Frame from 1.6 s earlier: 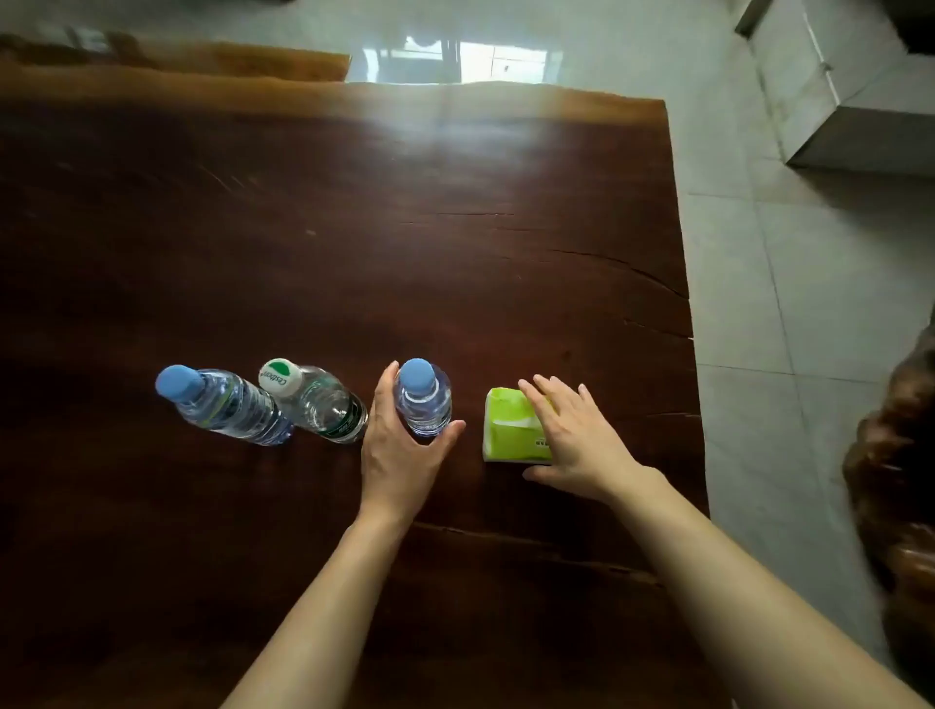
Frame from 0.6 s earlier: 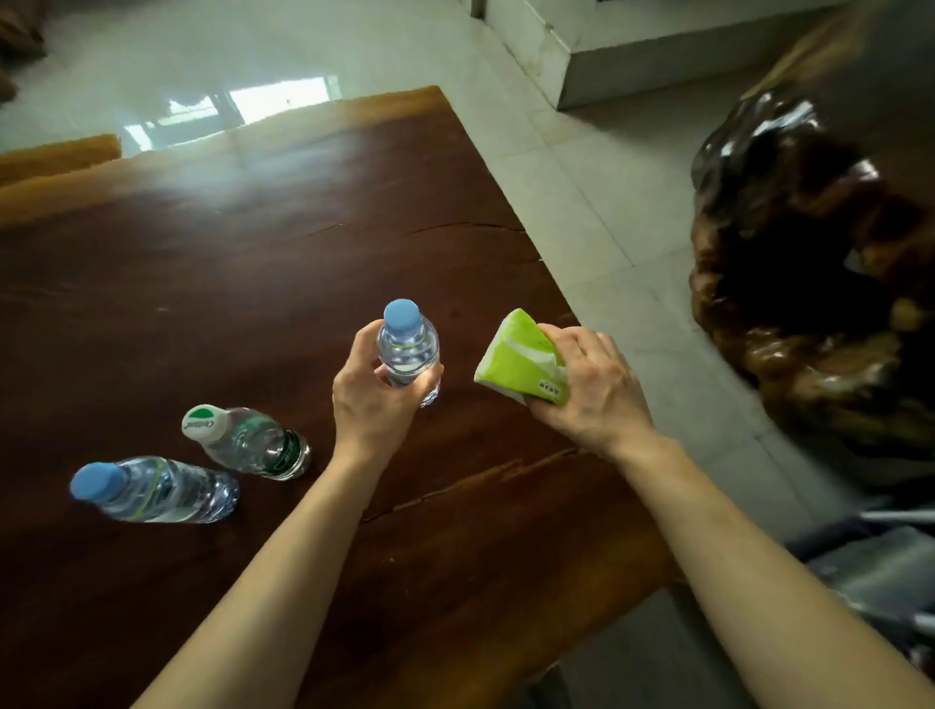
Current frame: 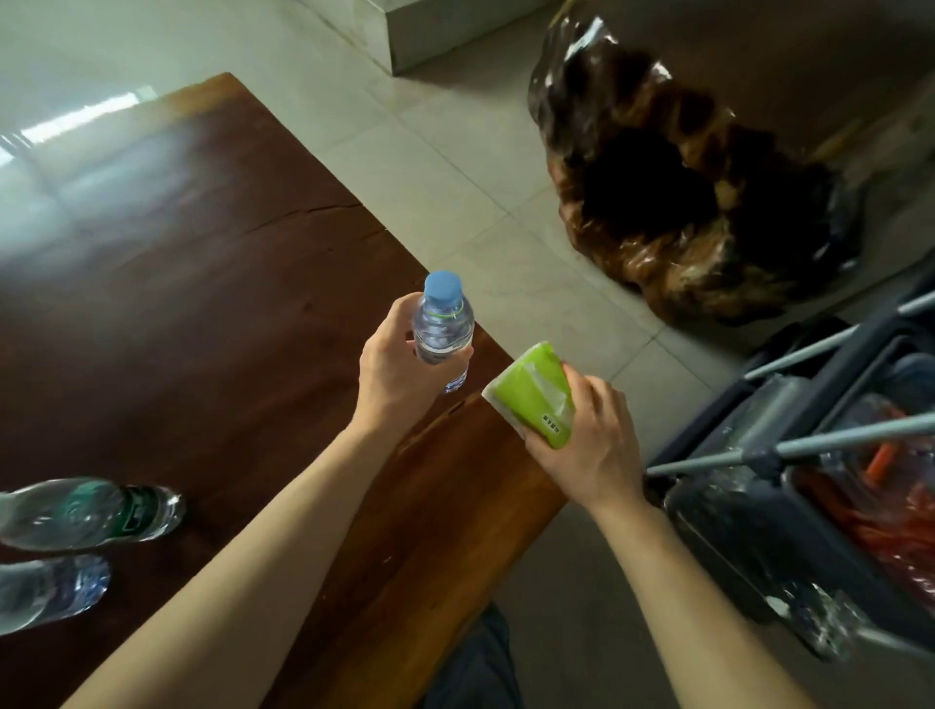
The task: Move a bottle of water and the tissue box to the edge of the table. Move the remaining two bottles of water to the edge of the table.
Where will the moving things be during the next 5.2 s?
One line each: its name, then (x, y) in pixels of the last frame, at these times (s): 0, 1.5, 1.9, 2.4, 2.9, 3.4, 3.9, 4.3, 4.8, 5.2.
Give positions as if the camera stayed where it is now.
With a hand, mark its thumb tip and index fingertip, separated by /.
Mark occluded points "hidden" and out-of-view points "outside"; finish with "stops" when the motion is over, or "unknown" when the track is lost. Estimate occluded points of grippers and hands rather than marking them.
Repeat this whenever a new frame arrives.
clear water bottle with blue cap: (443, 326) (482, 354) stops
clear water bottle with blue cap: (44, 591) (44, 591) (44, 591) (44, 591) outside outside (201, 314) (328, 246) (361, 246) (362, 248)
green-label bottle with white cap: (85, 513) (85, 513) (85, 513) (85, 513) (75, 508) (117, 448) (324, 314) (404, 284) (417, 290) (414, 294)
green tissue pack: (536, 396) (544, 434) stops
left hand: (468, 352)/(435, 301) (348, 464)/(331, 433) (168, 638)/(138, 613) (72, 617)/outside (30, 583)/outside (37, 531)/outside (240, 330)/(197, 305) (354, 267)/(322, 238) (382, 274)/(359, 242) (383, 281)/(351, 235)
right hand: (523, 430)/(570, 366) (414, 470)/(421, 400) (232, 567)/(202, 504) (129, 564)/(130, 462) (83, 558)/(87, 485) (105, 497)/(138, 427) (297, 347)/(343, 301) (374, 300)/(424, 282) (388, 306)/(436, 293) (377, 318)/(445, 300)

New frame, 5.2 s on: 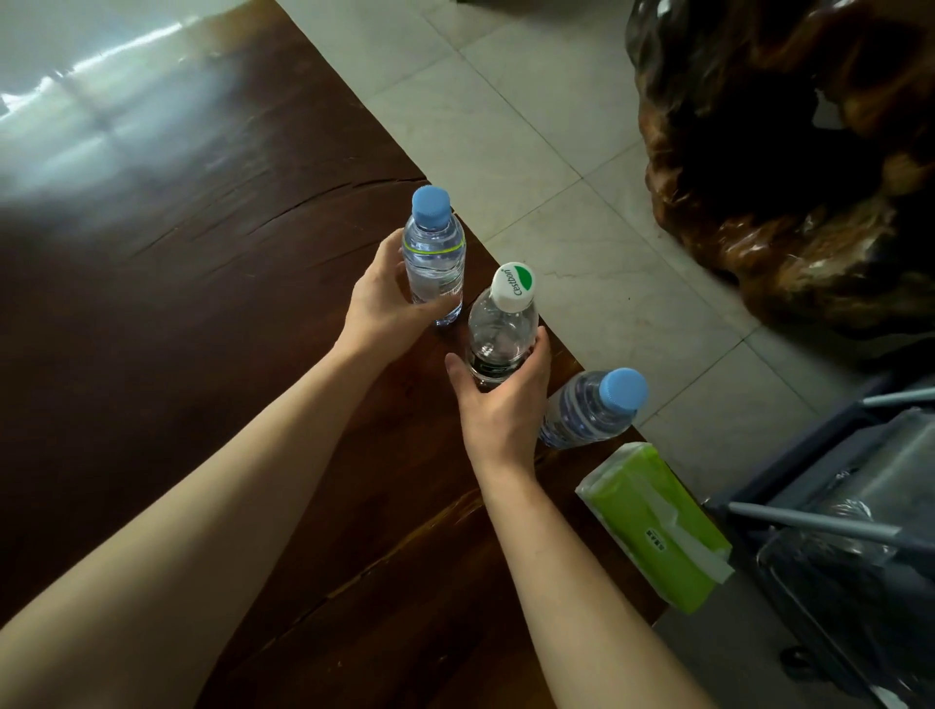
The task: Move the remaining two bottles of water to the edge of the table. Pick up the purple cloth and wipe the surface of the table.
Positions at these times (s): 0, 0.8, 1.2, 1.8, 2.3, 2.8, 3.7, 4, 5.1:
purple cloth: hidden hidden outside outside outside hidden outside outside (523, 647)
left hand: (458, 301)/(418, 233) outside outside outside outside unknown
right hand: (449, 355)/(538, 330) outside outside unknown

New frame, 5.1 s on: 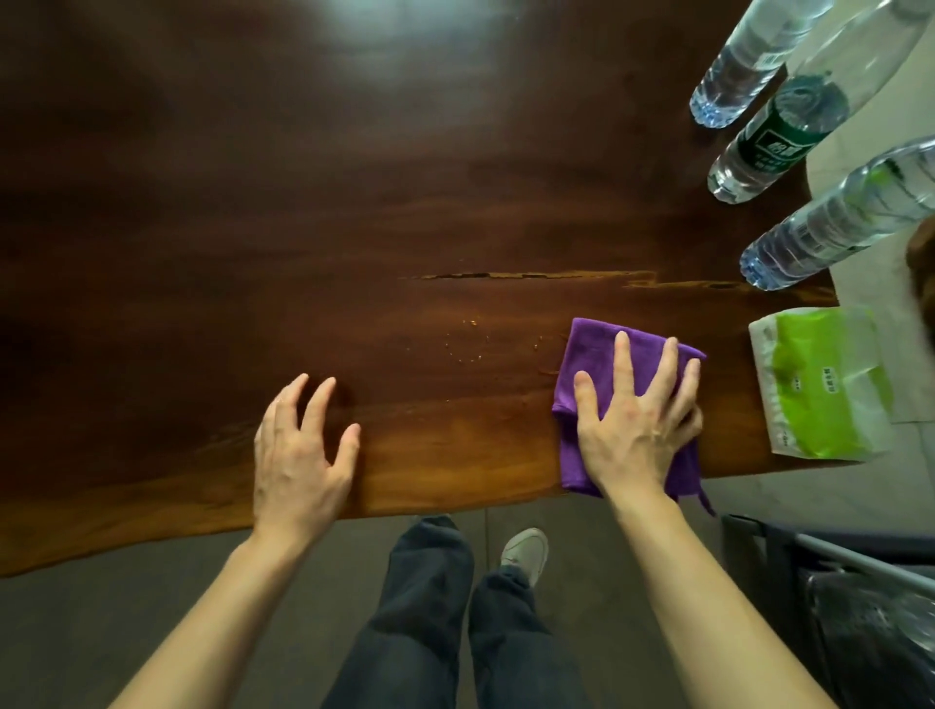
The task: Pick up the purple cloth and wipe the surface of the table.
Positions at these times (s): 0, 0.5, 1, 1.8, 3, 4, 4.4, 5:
purple cloth: (625, 406) (442, 448) (606, 364) (400, 445) (458, 362) (369, 253) (535, 217) (460, 225)
left hand: (352, 429)/(324, 385) (326, 442)/(315, 398) (334, 446)/(318, 398) (305, 450)/(300, 397) (337, 363)/(321, 312) (335, 305)/(294, 236) (341, 299)/(293, 228) (342, 297)/(305, 238)
right hand: (582, 378)/(624, 340) (383, 478)/(387, 422) (574, 341)/(601, 308) (355, 462)/(353, 422) (425, 365)/(432, 317) (325, 253)/(326, 223) (509, 201)/(521, 175) (425, 219)/(440, 191)

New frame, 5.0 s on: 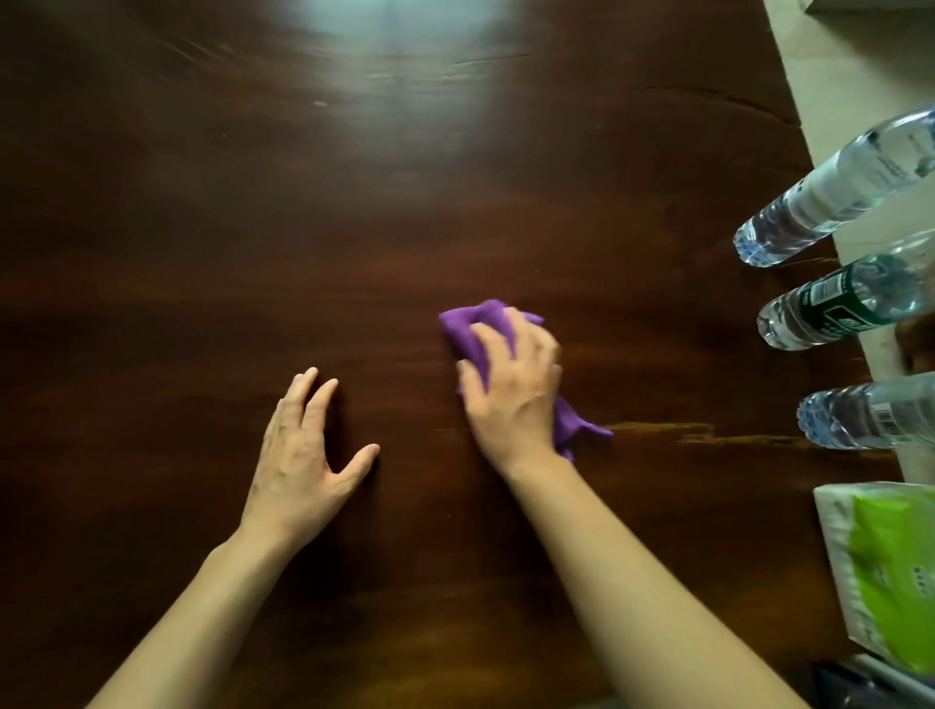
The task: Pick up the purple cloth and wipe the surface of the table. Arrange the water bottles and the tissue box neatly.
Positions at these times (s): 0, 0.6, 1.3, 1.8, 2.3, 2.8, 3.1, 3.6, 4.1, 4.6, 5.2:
clear water bottle with blue cap: (874, 414) (874, 414) (874, 414) (874, 414) (874, 414) (910, 403) (796, 402) (540, 300) (530, 267) (533, 271) (547, 268)
green tissue pack: (884, 577) (884, 577) (884, 577) (884, 577) (906, 539) (887, 537) (875, 521) (706, 350) (641, 302) (648, 301) (677, 302)
purple cloth: (501, 365) (488, 524) (501, 607) stops
left hand: (372, 449)/(330, 380) (360, 573)/(333, 502) (436, 610)/(423, 521) (789, 557)/(793, 465) (933, 486)/(900, 364) outside/(923, 385) (839, 449)/(801, 394) (594, 334)/(544, 290) (579, 296)/(525, 256) (574, 309)/(519, 257) (669, 367)/(626, 292)
right hand: (466, 365)/(482, 332) (454, 548)/(470, 499) (539, 620)/(571, 547) outside (865, 555)/outside (865, 556)/outside (856, 564)/outside (727, 405)/(729, 304) (669, 340)/(636, 268) (661, 346)/(641, 244) (792, 410)/(810, 339)

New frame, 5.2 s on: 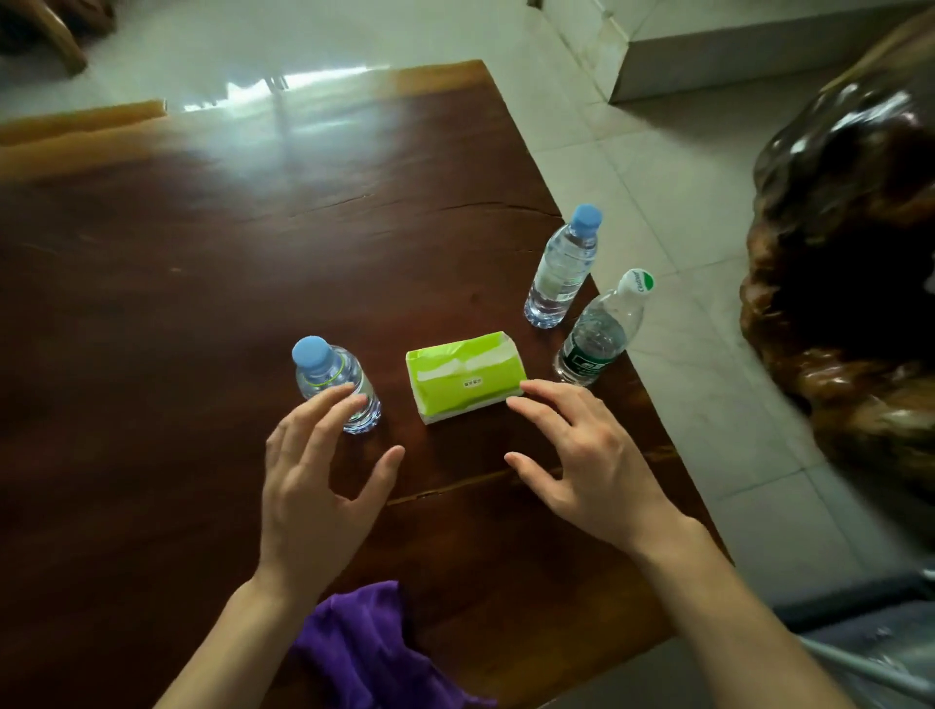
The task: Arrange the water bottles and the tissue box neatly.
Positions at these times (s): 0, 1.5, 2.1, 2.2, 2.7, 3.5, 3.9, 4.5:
clear water bottle with blue cap: (562, 269) (564, 254) (492, 312) (448, 365) (137, 550) (116, 432) (131, 431) (138, 438)
green-label bottle with white cap: (603, 329) (630, 304) (629, 338) (587, 382) (345, 481) (235, 396) stops
left hand: (394, 449)/(359, 400) (584, 284)/(558, 251) (538, 355)/(487, 295) (494, 404)/(441, 339) (195, 571)/(137, 524) (160, 444)/(97, 419) (172, 443)/(113, 419) (162, 523)/(94, 487)
right hand: (512, 453)/(516, 396) (595, 325)/(628, 297) (576, 374)/(626, 312) (538, 427)/(584, 356) (300, 542)/(343, 456) (203, 440)/(247, 381) (197, 449)/(237, 380) (273, 525)/(290, 464)

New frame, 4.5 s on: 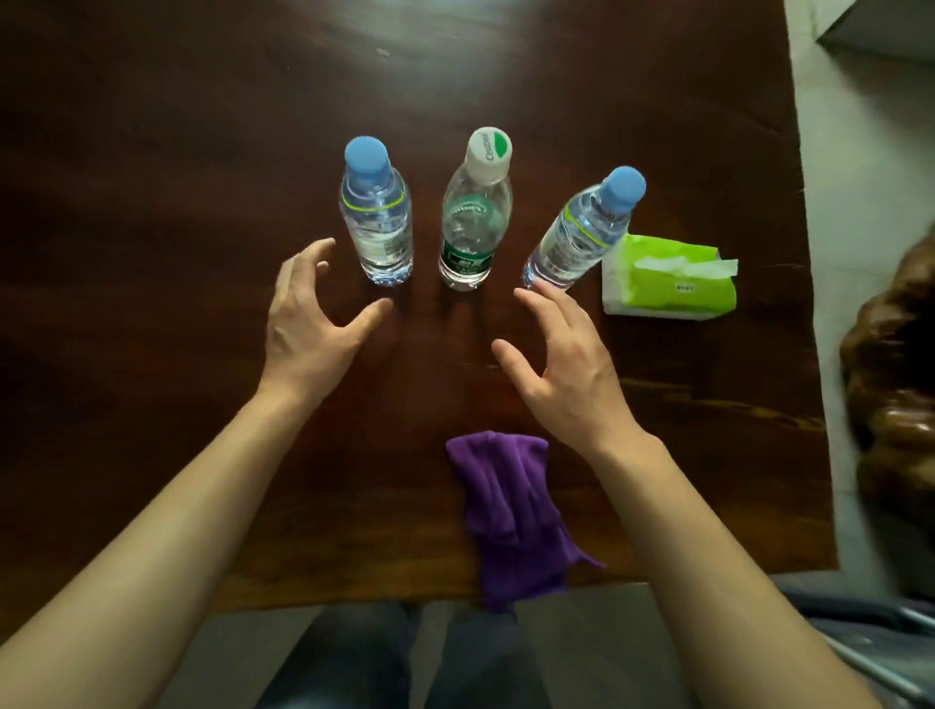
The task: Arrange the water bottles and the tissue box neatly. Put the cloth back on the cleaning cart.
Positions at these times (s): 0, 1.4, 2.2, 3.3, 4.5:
purple cloth: (511, 515) (502, 494) (527, 490) outside outside
left hand: (385, 305)/(330, 246) (464, 434)/(458, 451) (510, 480)/(518, 465) outside outside
right hand: (500, 346)/(521, 296) (539, 450)/(546, 443) (588, 497)/(585, 464) outside outside

